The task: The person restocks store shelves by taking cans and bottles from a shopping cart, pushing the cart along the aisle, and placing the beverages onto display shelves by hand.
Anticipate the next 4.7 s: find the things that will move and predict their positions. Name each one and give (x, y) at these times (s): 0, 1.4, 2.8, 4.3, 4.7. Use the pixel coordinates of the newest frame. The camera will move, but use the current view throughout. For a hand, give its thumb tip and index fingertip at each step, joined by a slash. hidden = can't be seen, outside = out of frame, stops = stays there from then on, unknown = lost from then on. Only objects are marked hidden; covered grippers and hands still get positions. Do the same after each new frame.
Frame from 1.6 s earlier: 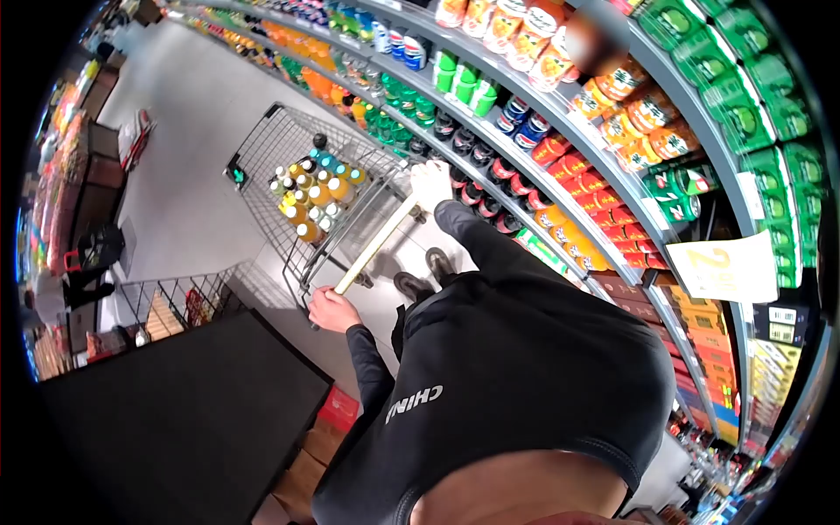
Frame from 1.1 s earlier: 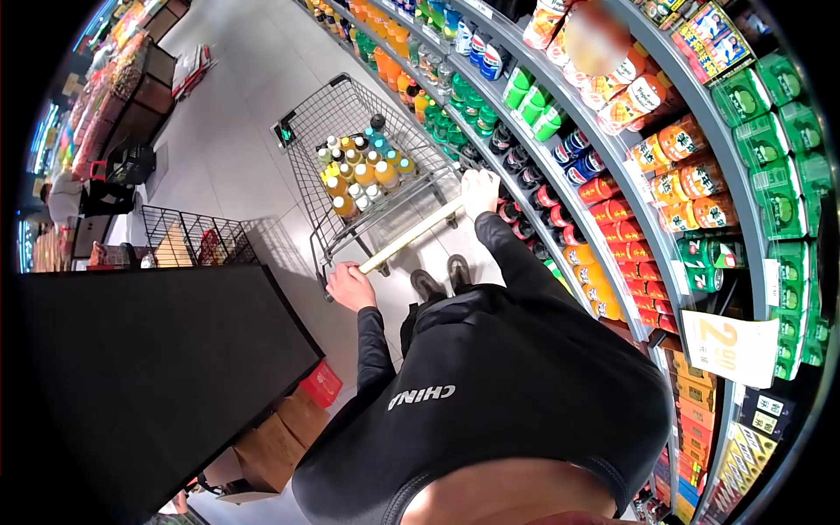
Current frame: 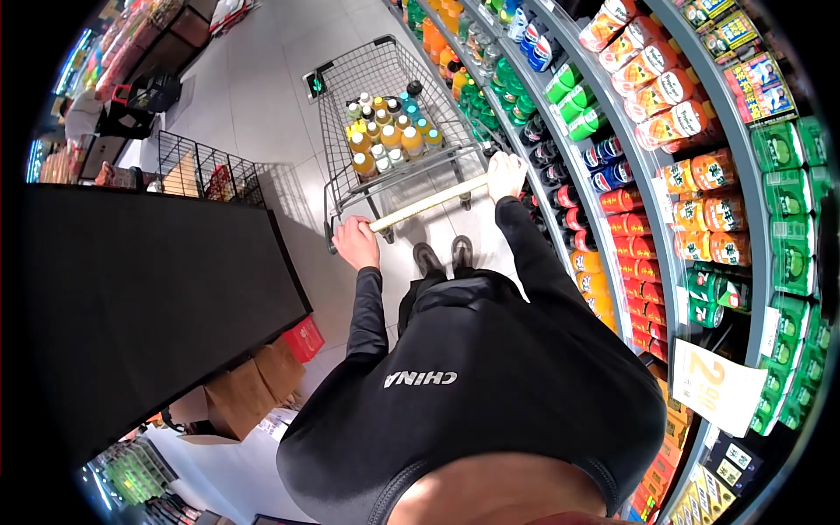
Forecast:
metal wire shopping cart: (391, 139) (384, 130) (373, 96) (350, 28) (340, 15)
left hand: (360, 222)/(365, 224) (360, 224)/(364, 225) (364, 189)/(367, 190) (342, 89)/(343, 89) (331, 67)/(333, 67)
right hand: (493, 158)/(493, 161) (493, 157)/(494, 158) (492, 120)/(494, 123) (453, 37)/(456, 37) (440, 20)/(443, 21)

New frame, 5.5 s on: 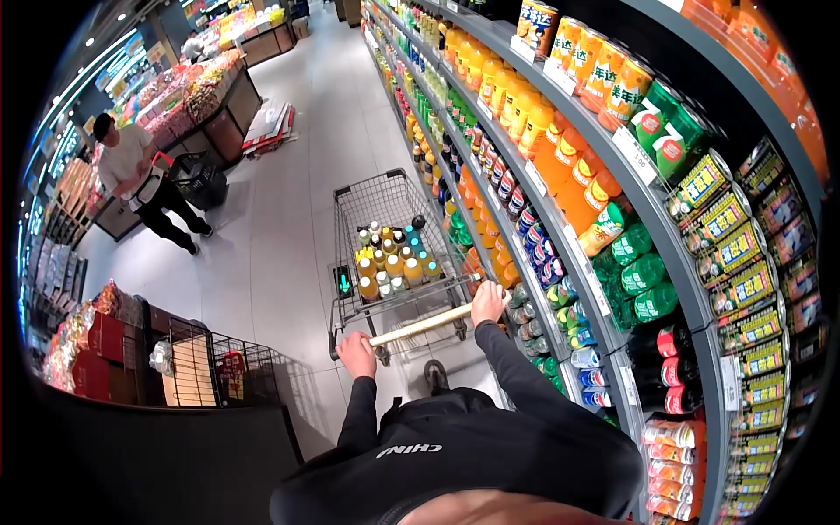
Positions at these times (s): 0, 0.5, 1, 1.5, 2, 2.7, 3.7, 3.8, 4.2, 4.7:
metal wire shopping cart: (395, 260) (388, 234) (383, 215) (378, 201) (378, 195) (376, 185) (377, 205) (378, 206) (379, 203) (372, 201)
left hand: (363, 339)/(365, 341) (354, 297)/(356, 298) (347, 262)/(349, 264) (342, 238)/(343, 238) (341, 223)/(342, 223) (339, 214)/(342, 214) (343, 233)/(345, 235) (342, 233)/(345, 235) (333, 232)/(335, 227) (277, 325)/(283, 327)
right hand: (482, 286)/(483, 288) (467, 248)/(468, 250) (455, 218)/(456, 221) (446, 200)/(448, 203) (441, 189)/(443, 191) (439, 184)/(439, 186) (444, 200)/(445, 203) (445, 203)/(445, 206) (441, 204)/(441, 209) (266, 272)/(266, 274)

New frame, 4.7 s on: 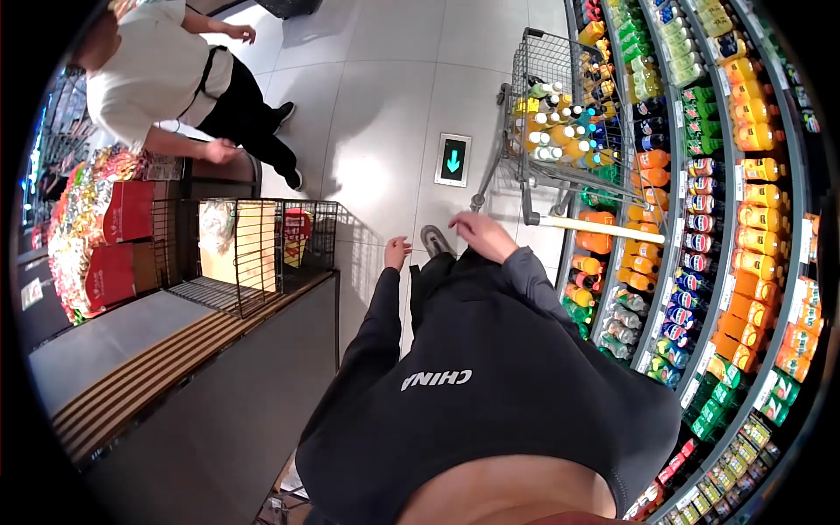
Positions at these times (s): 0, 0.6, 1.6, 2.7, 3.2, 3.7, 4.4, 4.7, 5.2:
dark Pepsi bottle with lime label: (545, 82) (545, 82) (545, 82) (545, 82) (545, 82) (553, 90) (547, 87) (552, 85) (571, 70)
left hand: (401, 236)/(405, 237) (392, 253)/(397, 256) (375, 84)/(379, 82) (473, 37)/(470, 43) (550, 54)/(548, 60) (524, 82)/(528, 81) (522, 74)/(524, 68) (525, 75)/(528, 72) (555, 78)/(562, 77)
right hand: (462, 225)/(458, 223) (461, 179)/(460, 185) (460, 135)/(455, 138) (503, 98)/(498, 104) (539, 69)/(535, 72) (541, 70)/(544, 71) (536, 72)/(539, 69) (543, 70)/(548, 67) (581, 58)/(587, 64)

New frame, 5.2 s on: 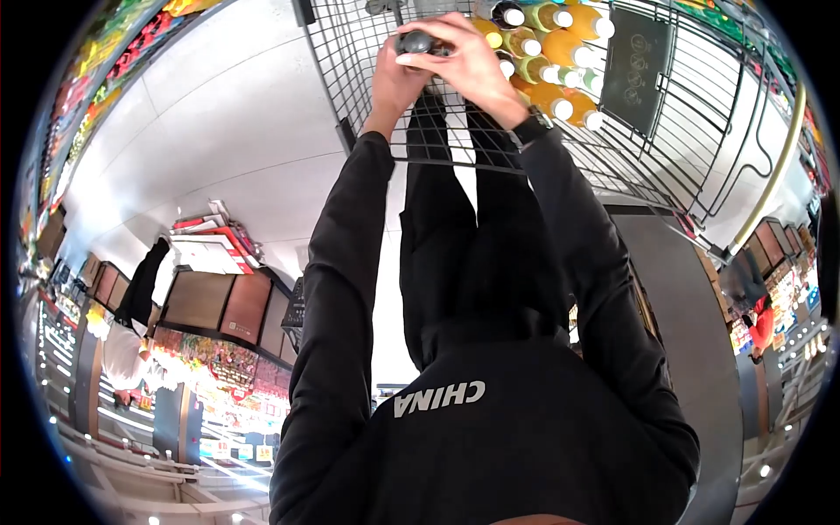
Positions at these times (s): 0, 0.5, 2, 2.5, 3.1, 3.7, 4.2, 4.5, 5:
dark Pepsi bottle with lime label: (421, 50) (521, 105) hidden hidden hidden hidden hidden hidden hidden
left hand: (436, 65)/(416, 44) (517, 217)/(478, 141) unknown
right hand: (405, 60)/(407, 31) (637, 93)/(581, 51) unknown

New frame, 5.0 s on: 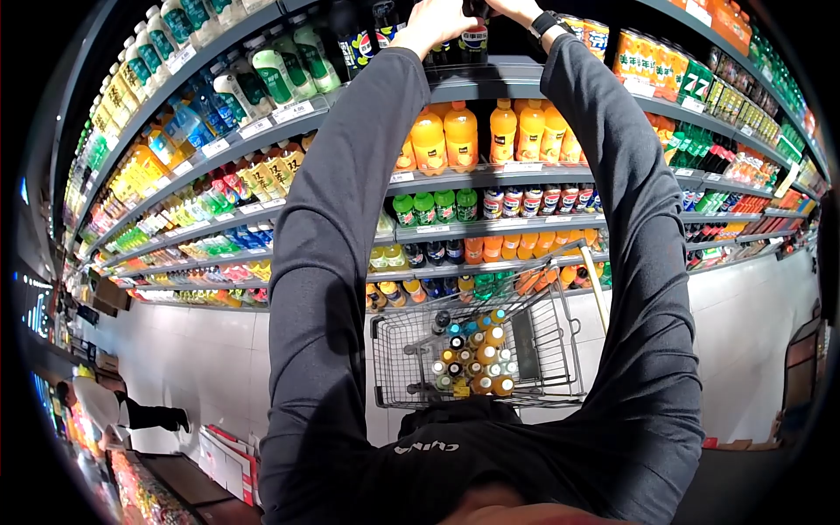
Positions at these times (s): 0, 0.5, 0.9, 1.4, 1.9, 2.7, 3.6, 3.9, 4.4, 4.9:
dark Pepsi bottle with lime label: (441, 322) (441, 322) (441, 322) (441, 322) (441, 322) (441, 322) (440, 322) (439, 327) (437, 317) (440, 270)
left hand: (478, 20)/outside (461, 14)/outside (452, 6)/outside unknown

